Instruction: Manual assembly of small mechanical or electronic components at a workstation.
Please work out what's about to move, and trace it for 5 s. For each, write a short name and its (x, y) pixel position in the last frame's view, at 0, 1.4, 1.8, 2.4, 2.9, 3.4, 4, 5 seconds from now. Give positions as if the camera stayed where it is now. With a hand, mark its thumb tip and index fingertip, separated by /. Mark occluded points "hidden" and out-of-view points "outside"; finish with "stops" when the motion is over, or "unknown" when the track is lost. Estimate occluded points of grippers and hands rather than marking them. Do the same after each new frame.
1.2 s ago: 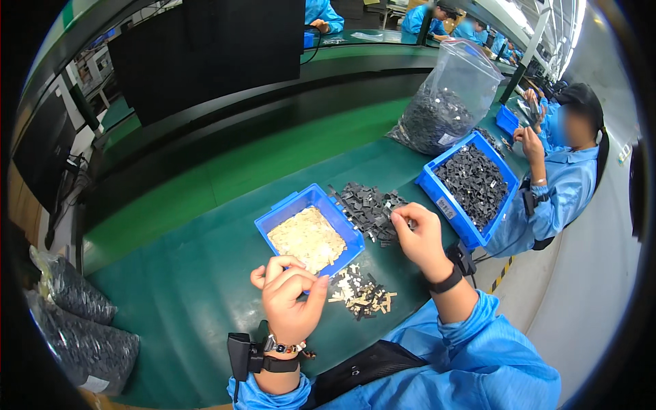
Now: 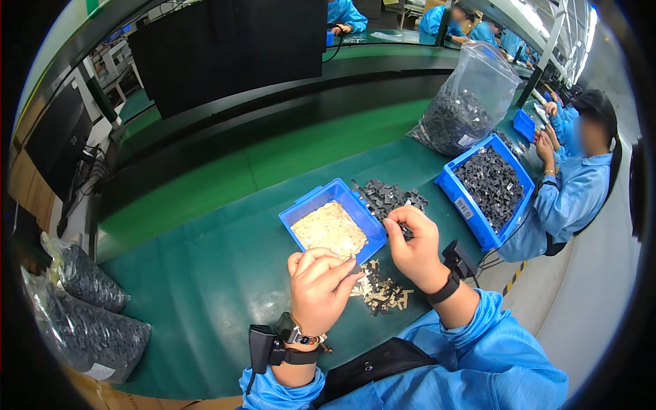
small black plastic housing: (386, 218) (363, 268) (366, 275) (370, 284) hidden hidden hidden hidden
small black and gold insert: (356, 270) (357, 277) (361, 281) (363, 287) hidden hidden hidden hidden
left hand: (360, 276)/(352, 264) (362, 282)/(355, 270) (356, 281)/(353, 283) (358, 285)/(353, 291) (364, 282)/(344, 295) (363, 282)/(341, 294) (360, 279)/(345, 289) (344, 271)/(348, 268)
right hand: (385, 224)/(388, 223) (366, 277)/(363, 276) (370, 282)/(374, 277) (364, 293)/(361, 281) (489, 189)/(477, 207) (417, 224)/(416, 218) (418, 231)/(417, 227) (378, 216)/(380, 213)

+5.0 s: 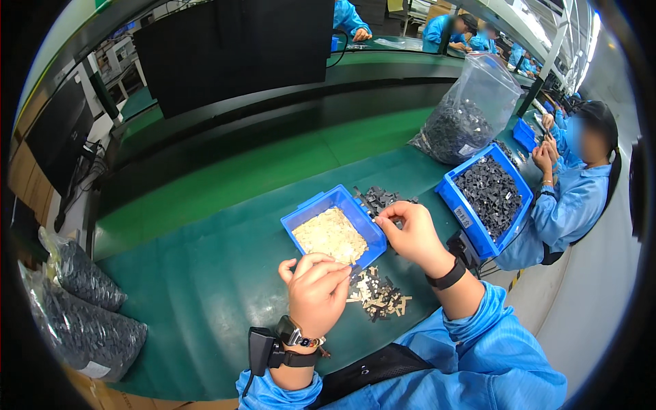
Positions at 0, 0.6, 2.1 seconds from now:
small black plastic housing: (373, 217) (364, 261) (365, 282)
small black and gold insert: (353, 271) (354, 270) (359, 289)
right hand: (378, 223)/(380, 220) (363, 270)/(362, 269) (368, 285)/(369, 280)

